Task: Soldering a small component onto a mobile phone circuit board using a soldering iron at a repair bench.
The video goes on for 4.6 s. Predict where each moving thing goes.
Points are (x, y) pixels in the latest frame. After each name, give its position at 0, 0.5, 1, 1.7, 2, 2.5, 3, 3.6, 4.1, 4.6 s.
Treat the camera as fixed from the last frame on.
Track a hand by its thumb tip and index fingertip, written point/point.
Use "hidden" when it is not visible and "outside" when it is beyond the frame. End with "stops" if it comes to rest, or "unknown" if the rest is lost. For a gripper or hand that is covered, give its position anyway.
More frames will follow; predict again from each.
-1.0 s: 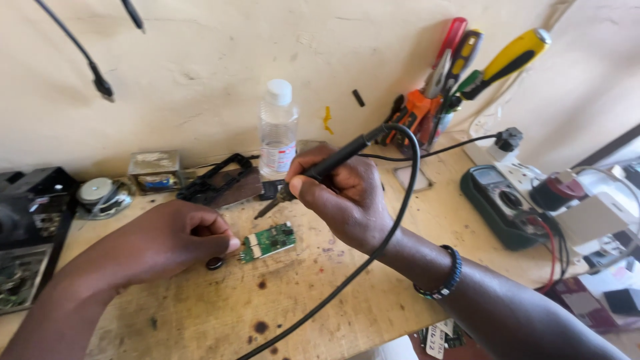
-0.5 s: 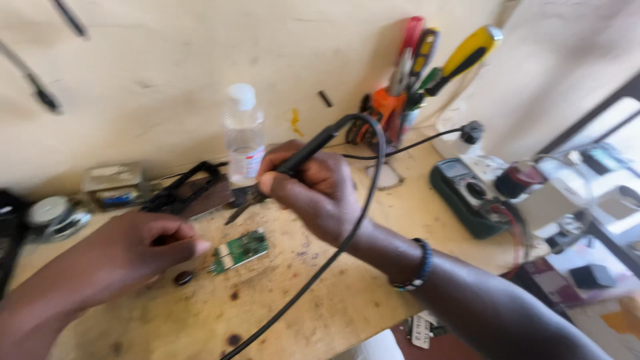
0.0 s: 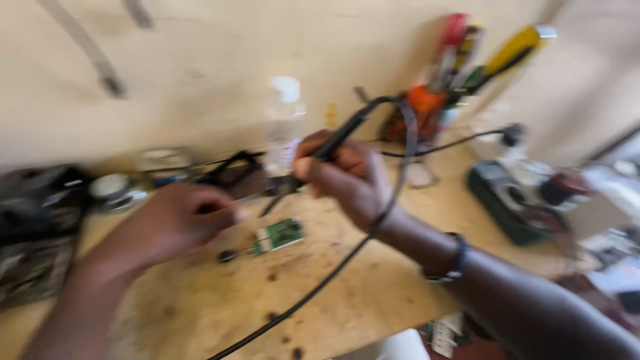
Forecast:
black corded soldering iron: (320, 153) (299, 169) (299, 178) (299, 179) (305, 174) (272, 207) (268, 208) (282, 195) (296, 176) (303, 187)
green phone circuit board: (278, 236) (278, 236) (278, 236) (278, 236) (278, 236) (267, 238) (261, 238) (245, 245) stops
small round black speaker with wires: (227, 256) (227, 256) (233, 249) (232, 252) (232, 250) (233, 247) (235, 246) (232, 257) (229, 259) (228, 260)
left hand: (244, 212)/(229, 234) (240, 241)/(236, 255) (232, 266)/(234, 253) (241, 242)/(239, 250) (242, 245)/(236, 254) (247, 235)/(237, 249) (240, 230)/(241, 249) (247, 250)/(239, 251) (236, 252)/(238, 257) (239, 251)/(234, 258)
right hand: (299, 167)/(296, 165) (278, 184)/(277, 189) (278, 191)/(279, 196) (277, 193)/(277, 198) (277, 187)/(276, 188) (252, 230)/(239, 204) (243, 232)/(237, 208) (253, 211)/(247, 192) (272, 186)/(263, 174) (277, 196)/(275, 200)

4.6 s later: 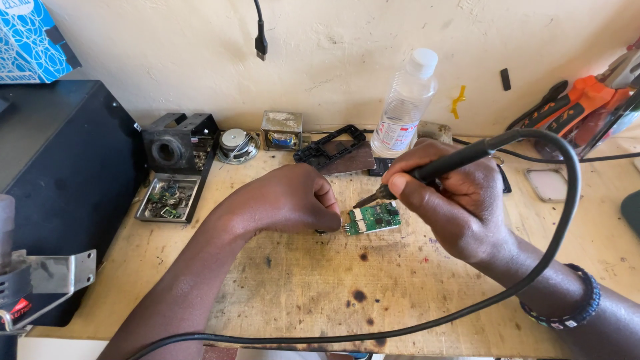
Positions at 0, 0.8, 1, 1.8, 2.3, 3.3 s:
black corded soldering iron: (425, 173) (407, 186) (405, 188) (401, 191) (400, 194) (400, 198)
right hand: (395, 178)/(388, 181) (377, 196)/(371, 203) (374, 197)/(368, 206) (370, 201)/(364, 209) (369, 205)/(364, 214) (368, 208)/(363, 218)

